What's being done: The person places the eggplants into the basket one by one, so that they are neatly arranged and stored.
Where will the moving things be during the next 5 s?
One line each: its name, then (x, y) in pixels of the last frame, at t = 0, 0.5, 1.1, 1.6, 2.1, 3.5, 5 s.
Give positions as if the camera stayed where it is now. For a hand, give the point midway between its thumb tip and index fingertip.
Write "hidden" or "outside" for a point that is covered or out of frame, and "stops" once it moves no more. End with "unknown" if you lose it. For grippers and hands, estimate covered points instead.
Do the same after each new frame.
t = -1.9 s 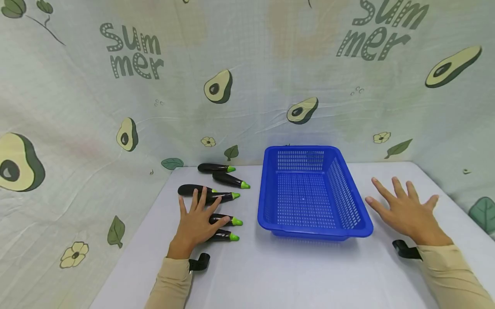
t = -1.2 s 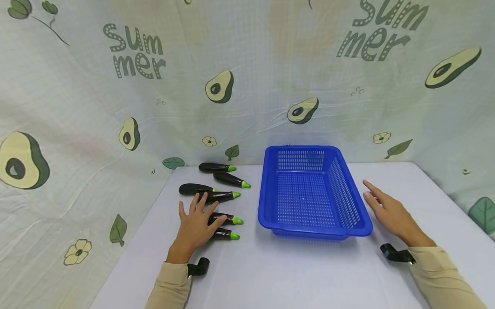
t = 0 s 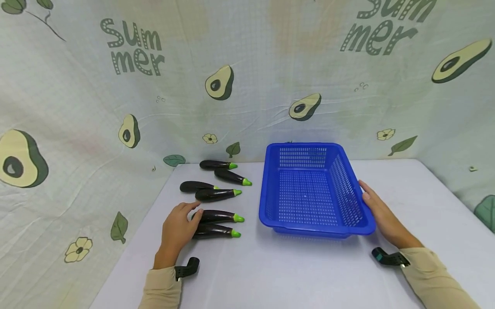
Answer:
dark purple eggplant with green stem: (213, 231) (213, 231) (213, 231) (212, 232) (212, 231) (215, 207) (232, 187)
left hand: (199, 210) (194, 219) (193, 227) (196, 231) (196, 231) (204, 216) (230, 195)

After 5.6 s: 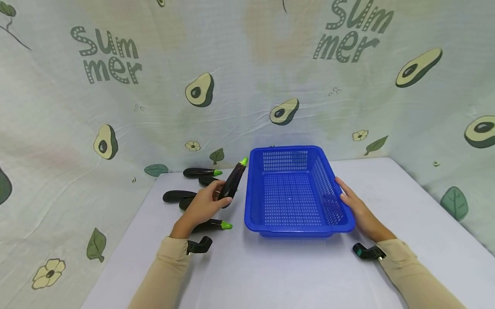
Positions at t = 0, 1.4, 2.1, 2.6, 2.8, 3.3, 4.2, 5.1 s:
dark purple eggplant with green stem: (232, 183) (261, 164) (275, 163) (280, 162) (282, 161) (285, 161) (283, 159) (285, 163)
left hand: (229, 191) (256, 170) (268, 168) (273, 167) (275, 167) (278, 166) stops

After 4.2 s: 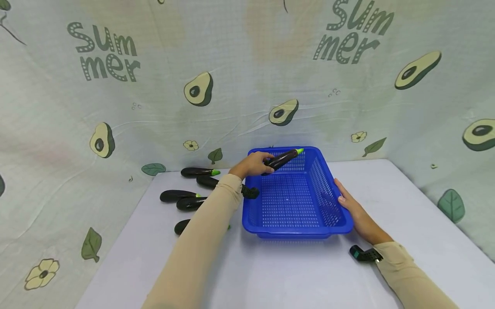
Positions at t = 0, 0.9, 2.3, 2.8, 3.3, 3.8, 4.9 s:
dark purple eggplant with green stem: (282, 160) (284, 163) (286, 169) (286, 170) (285, 170) (285, 173) (283, 181)
left hand: (277, 165) (279, 168) (281, 173) (280, 174) (280, 174) (279, 176) (283, 172)

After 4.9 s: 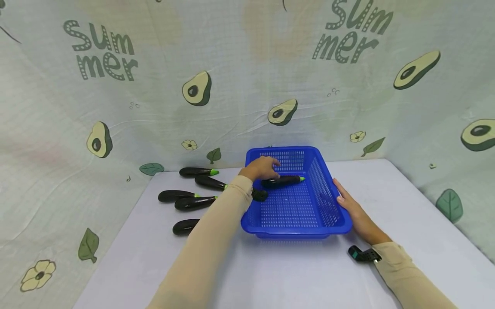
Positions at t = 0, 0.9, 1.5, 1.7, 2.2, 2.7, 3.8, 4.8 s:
left hand: (281, 172) (276, 168) (262, 170) (258, 172) (245, 180) (240, 193) (226, 206) (195, 212)

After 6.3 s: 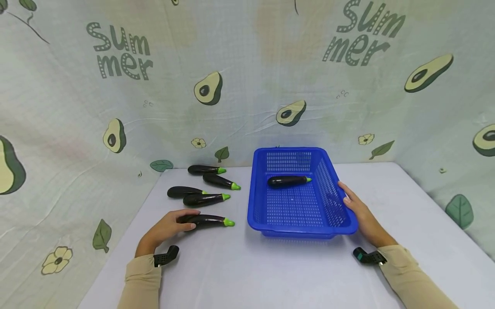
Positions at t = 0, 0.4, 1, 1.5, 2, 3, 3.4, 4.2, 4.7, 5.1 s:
dark purple eggplant with green stem: (206, 221) (206, 220) (209, 213) (212, 211) (213, 210) (217, 204) (219, 201) (226, 191) (232, 186) (235, 183)
left hand: (196, 221) (197, 221) (200, 217) (203, 216) (205, 214) (209, 210) (215, 208) (222, 198) (229, 193) (232, 192)

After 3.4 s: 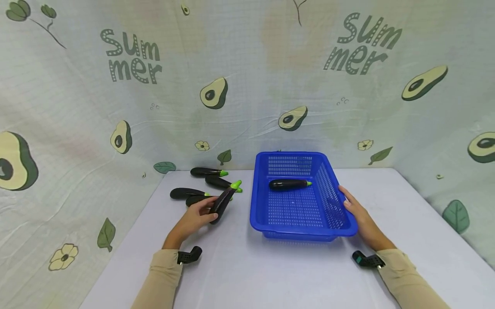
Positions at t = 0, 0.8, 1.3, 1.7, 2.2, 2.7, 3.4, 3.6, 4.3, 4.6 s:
dark purple eggplant with green stem: (223, 202) (229, 192) (236, 187) (238, 184) (243, 177) (251, 171) (257, 169) (260, 168) (267, 168) (270, 167)
left hand: (218, 209) (225, 199) (232, 194) (235, 193) (240, 185) (248, 179) (255, 177) (257, 176) (265, 175) (268, 174)

